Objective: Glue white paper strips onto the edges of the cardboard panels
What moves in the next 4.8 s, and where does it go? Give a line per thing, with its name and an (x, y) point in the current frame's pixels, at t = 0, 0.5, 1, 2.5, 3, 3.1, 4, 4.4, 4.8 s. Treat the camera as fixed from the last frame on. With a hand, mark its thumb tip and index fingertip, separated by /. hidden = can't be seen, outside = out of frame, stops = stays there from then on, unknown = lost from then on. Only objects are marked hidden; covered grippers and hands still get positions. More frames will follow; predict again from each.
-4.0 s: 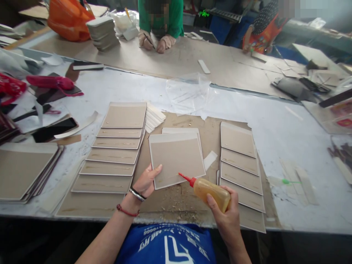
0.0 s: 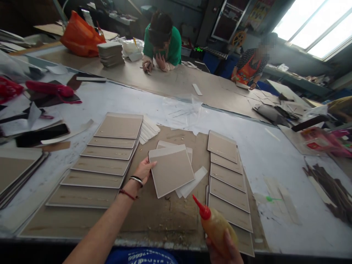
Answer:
glue bottle with red nozzle: hidden (194, 233) (185, 239) (218, 230) (201, 232) (200, 230) (204, 236) (200, 238) (213, 249)
white-edged cardboard panel: (171, 170) (165, 182) (167, 180) (163, 184) (159, 210) (161, 209) (161, 215) stops
white-edged cardboard panel: (184, 153) (184, 153) (184, 153) (184, 153) (184, 153) (184, 153) (177, 165) (182, 180) (179, 186)
left hand: (158, 162)/(156, 158) (149, 180)/(150, 176) (147, 177)/(151, 172) (153, 179)/(156, 175) (151, 199)/(151, 196) (150, 199)/(149, 197) (168, 169)/(168, 163) (169, 190)/(169, 182) (164, 199)/(164, 187)

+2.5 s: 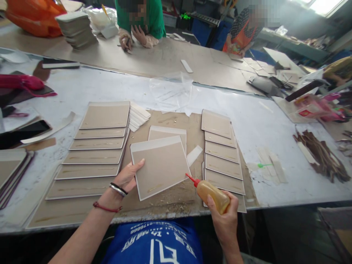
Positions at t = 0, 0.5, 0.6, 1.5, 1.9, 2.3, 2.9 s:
glue bottle with red nozzle: (212, 196) (196, 200) (195, 199) (198, 203) (194, 204) (206, 211) (222, 205)
white-edged cardboard panel: (161, 166) (161, 190) (163, 189) (164, 193) stops
white-edged cardboard panel: (169, 133) (169, 133) (169, 133) (166, 145) (171, 163) (171, 173) (171, 179)
left hand: (146, 162)/(149, 158) (147, 180)/(148, 178) (147, 180)/(147, 179) (160, 151)/(161, 146) (162, 169)/(162, 162) (158, 177)/(158, 167) (153, 183)/(153, 174)
right hand: (209, 197)/(221, 193) (201, 202)/(203, 192) (199, 200)/(201, 192) (201, 204)/(207, 197) (195, 207)/(206, 196) (205, 216)/(218, 204) (222, 207)/(234, 202)

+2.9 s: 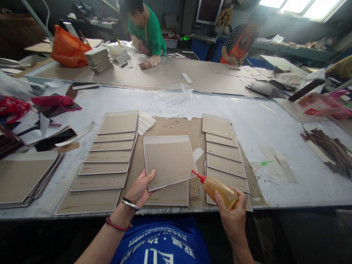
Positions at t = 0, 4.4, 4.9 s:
left hand: (157, 172)/(157, 166) (6, 192)/outside (1, 188)/outside

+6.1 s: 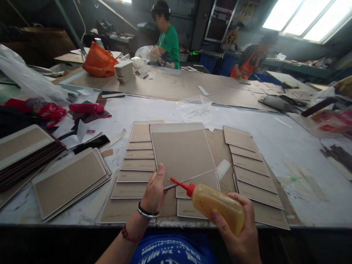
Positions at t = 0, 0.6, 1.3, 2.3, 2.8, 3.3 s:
glue bottle with red nozzle: (217, 208) (253, 205) (257, 204) hidden hidden (173, 187)
white-edged cardboard panel: (181, 154) (195, 154) (207, 152) (166, 168) stops
white-edged cardboard panel: (69, 181) (69, 181) (69, 181) (69, 181) (69, 177) (128, 159)
left hand: (163, 163)/(170, 164) (174, 164)/(178, 161) (185, 159)/(187, 159) (76, 186)/(57, 193) (59, 191)/(38, 201) (109, 174)/(114, 168)
right hand: (217, 207)/(229, 197) (253, 207)/(268, 202) (264, 204)/(262, 199) unknown

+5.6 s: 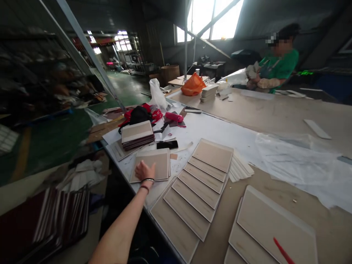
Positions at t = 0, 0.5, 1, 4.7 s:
white-edged cardboard panel: (152, 164) (147, 162) (190, 178) (264, 213)
white-edged cardboard panel: hidden hidden (148, 167) (189, 179)
left hand: (157, 165)/(147, 163) (142, 168)/(136, 167) (177, 182)/(180, 178) (175, 185)/(177, 180)

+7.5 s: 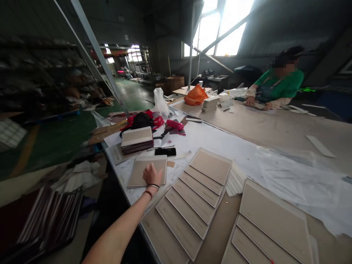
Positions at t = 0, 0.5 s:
left hand: (163, 171)/(155, 166) (141, 174)/(134, 171)

